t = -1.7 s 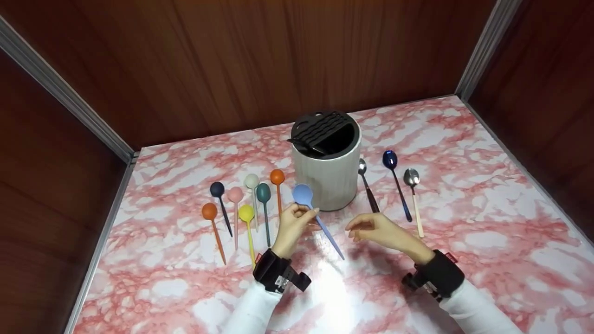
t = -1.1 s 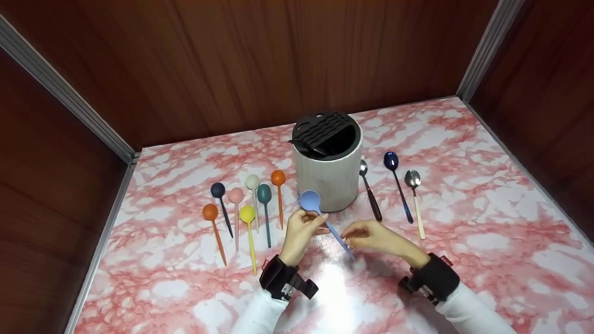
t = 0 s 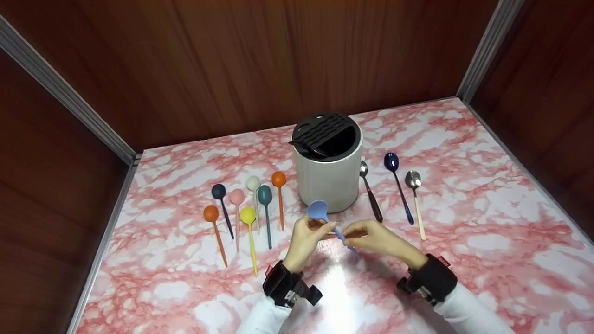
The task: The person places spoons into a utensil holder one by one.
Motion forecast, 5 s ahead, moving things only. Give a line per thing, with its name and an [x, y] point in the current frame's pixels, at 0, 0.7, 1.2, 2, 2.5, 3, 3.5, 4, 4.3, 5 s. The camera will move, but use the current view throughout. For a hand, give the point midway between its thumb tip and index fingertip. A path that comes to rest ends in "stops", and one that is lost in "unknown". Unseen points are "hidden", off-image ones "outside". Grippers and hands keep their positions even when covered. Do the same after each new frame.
light blue plastic spoon: [335, 229] [336, 228] [342, 219] [346, 194] [346, 163] [340, 136] [331, 113] [326, 109] [324, 116] [323, 123]
left hand: [337, 220] [336, 224] [325, 226] [323, 231] [324, 235] [325, 236] [323, 239] stops
right hand: [347, 238] [348, 238] [351, 228] [353, 203] [352, 176] [346, 149] [339, 127] [332, 122] [331, 127] [330, 135]

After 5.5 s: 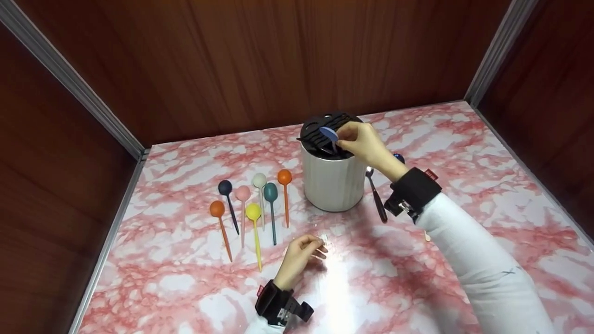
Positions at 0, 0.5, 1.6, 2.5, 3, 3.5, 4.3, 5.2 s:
left hand: [328, 240] [330, 240] [326, 237] [317, 227] [308, 206] [295, 190] [287, 189] unknown
right hand: [343, 137] [348, 138] [351, 169] [355, 207] [363, 215] [375, 220] [385, 225] [382, 228]

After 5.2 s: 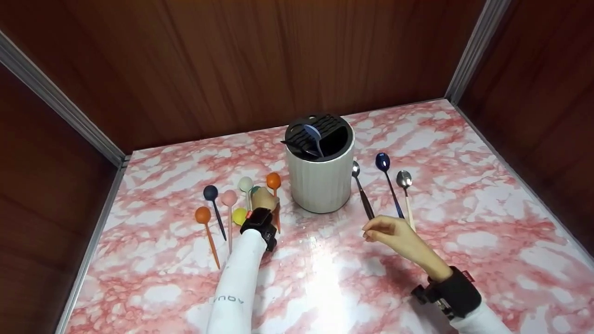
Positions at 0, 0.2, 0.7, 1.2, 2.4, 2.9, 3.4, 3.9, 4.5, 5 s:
bright orange plastic spoon: [278, 199] [279, 199] [279, 198] [278, 199] [298, 212] [308, 218] [315, 222] [318, 227] [324, 233] [326, 220]
right hand: [370, 228] [369, 228] [368, 229] [367, 229] [357, 229] [350, 228] [341, 231] [337, 236] [335, 238] [336, 226]

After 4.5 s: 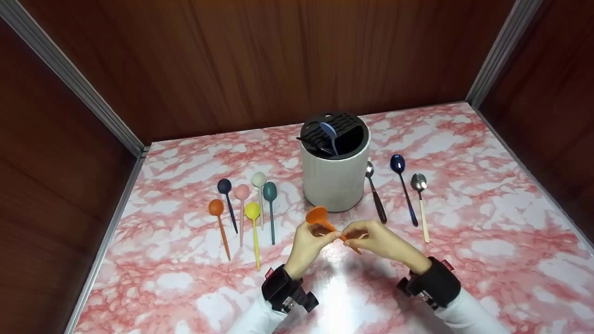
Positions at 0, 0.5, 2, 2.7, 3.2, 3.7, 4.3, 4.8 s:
bright orange plastic spoon: [335, 231] [338, 218] [347, 121] [339, 120] [335, 130] [327, 146] stops
left hand: [342, 228] [334, 227] [326, 240] [326, 241] [325, 242] [322, 240] [318, 238] [312, 235]
right hand: [346, 237] [347, 225] [351, 133] [344, 131] [342, 138] [350, 141] [355, 154] [353, 177]

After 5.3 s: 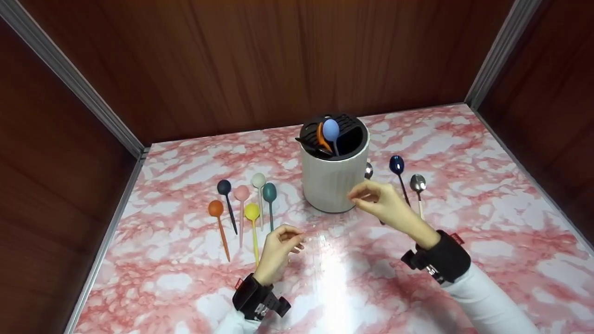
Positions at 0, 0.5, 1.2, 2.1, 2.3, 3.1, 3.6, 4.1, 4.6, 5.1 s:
teal plastic spoon: [271, 212] [271, 212] [271, 212] [272, 213] [272, 212] [275, 212] [276, 212] [277, 211] [281, 212] [288, 211]
left hand: [308, 232] [293, 216] [279, 197] [274, 202] [272, 202] unknown
right hand: [356, 196] [363, 209] [379, 216] [383, 222] [383, 222] [385, 226] [384, 226] [383, 226] [381, 227] [378, 226]

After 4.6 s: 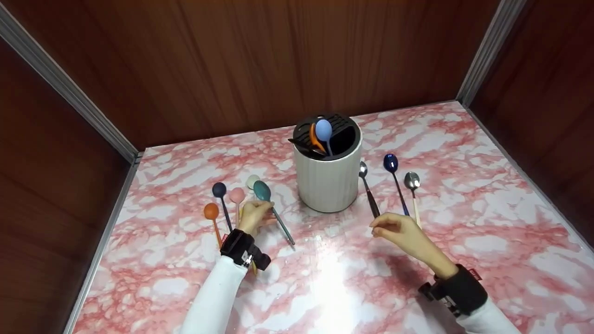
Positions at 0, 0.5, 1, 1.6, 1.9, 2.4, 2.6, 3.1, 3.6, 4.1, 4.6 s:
teal plastic spoon: [276, 213] [283, 212] [289, 211] [304, 217] [310, 219] [318, 222] [320, 223] [324, 226] [327, 228] [327, 225] [336, 207]
left hand: [279, 202] [284, 201] [288, 201] [304, 207] [310, 209] [320, 214] [323, 216] [328, 219] [331, 220] [326, 221] [313, 231]
right hand: [376, 225] [372, 225] [365, 224] [351, 226] [347, 228] [341, 231] [340, 232] [339, 233] [339, 235] [341, 231] [346, 216]

